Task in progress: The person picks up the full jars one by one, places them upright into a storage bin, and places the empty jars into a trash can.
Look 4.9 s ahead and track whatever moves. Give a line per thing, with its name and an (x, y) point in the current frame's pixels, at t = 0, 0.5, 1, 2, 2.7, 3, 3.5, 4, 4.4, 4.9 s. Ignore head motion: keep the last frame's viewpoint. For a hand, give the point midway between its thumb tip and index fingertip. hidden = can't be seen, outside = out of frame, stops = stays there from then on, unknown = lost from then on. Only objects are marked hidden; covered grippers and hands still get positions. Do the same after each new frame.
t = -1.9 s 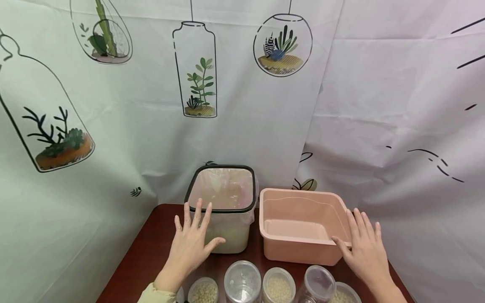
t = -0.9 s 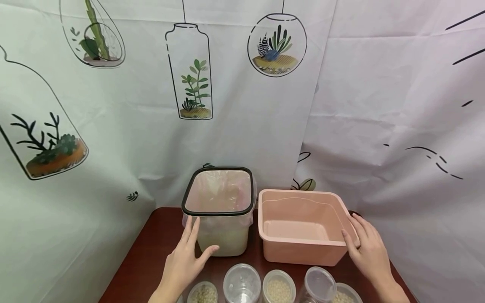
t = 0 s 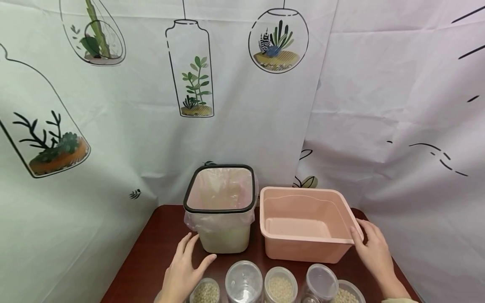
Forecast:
small clear jar of pale beans: (205, 293) (205, 293) (205, 293) (205, 293) (205, 293) (205, 293) (213, 289) (211, 285) (209, 277) (208, 262)
left hand: (202, 248) (203, 258) (210, 272) (213, 291) (213, 293) (213, 294) (215, 294) (209, 286) (206, 276) (204, 260)
right hand: (355, 226) (356, 229) (358, 232) stops

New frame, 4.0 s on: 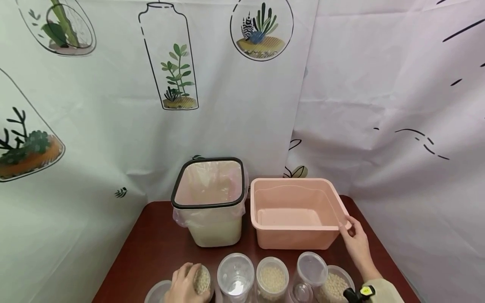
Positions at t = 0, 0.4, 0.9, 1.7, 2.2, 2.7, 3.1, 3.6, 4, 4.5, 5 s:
small clear jar of pale beans: (200, 282) (197, 274) (195, 260) (206, 245) (218, 237) (234, 228) (246, 220) (257, 212) (264, 206) (270, 199) (273, 201)
left hand: (200, 282) (196, 273) (193, 258) (204, 242) (218, 235) (235, 228) (248, 219) (260, 211) (265, 204) (271, 196) (275, 197)

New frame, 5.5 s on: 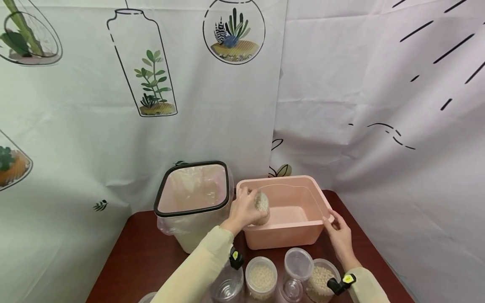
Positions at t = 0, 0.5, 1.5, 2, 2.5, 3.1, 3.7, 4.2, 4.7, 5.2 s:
small clear jar of pale beans: (260, 206) (265, 211) (262, 216) (263, 220) (262, 222) (257, 224) stops
left hand: (261, 202) (265, 210) (264, 217) (262, 221) (262, 221) (266, 210) (264, 204) (267, 215) (268, 227) (268, 241)

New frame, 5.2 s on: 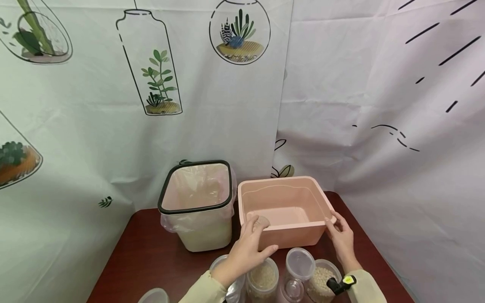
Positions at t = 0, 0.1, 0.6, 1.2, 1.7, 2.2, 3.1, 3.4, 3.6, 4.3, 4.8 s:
tall clear jar of white rice: (263, 279) (263, 279) (263, 279) (263, 279) (263, 279) (267, 276) (268, 276) (268, 274) (268, 271) (268, 262) (267, 255)
left hand: (270, 240) (272, 242) (275, 257) (276, 276) (274, 283) (270, 284) (271, 281) (271, 276) (270, 273) (272, 263) (270, 255)

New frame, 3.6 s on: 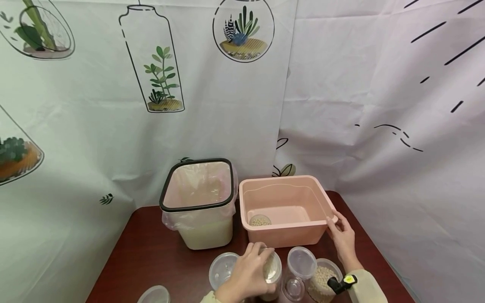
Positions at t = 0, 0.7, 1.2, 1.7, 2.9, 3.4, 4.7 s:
tall clear jar of white rice: (270, 270) (271, 262) (269, 255) (269, 244) (280, 217) (286, 207) (290, 204)
left hand: (271, 272) (273, 262) (272, 254) (273, 248) (283, 216) (288, 207) (293, 201)

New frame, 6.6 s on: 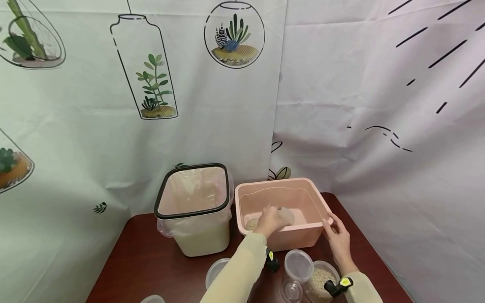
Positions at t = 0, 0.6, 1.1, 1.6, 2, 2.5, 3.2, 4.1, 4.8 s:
left hand: (284, 219) (279, 216) (282, 213) (291, 216) (302, 223) (320, 235) (355, 274) (344, 288) (334, 285)
right hand: (327, 221) (326, 220) (326, 219) (326, 219) (328, 221) (346, 226) (359, 232) (369, 237) (369, 238)

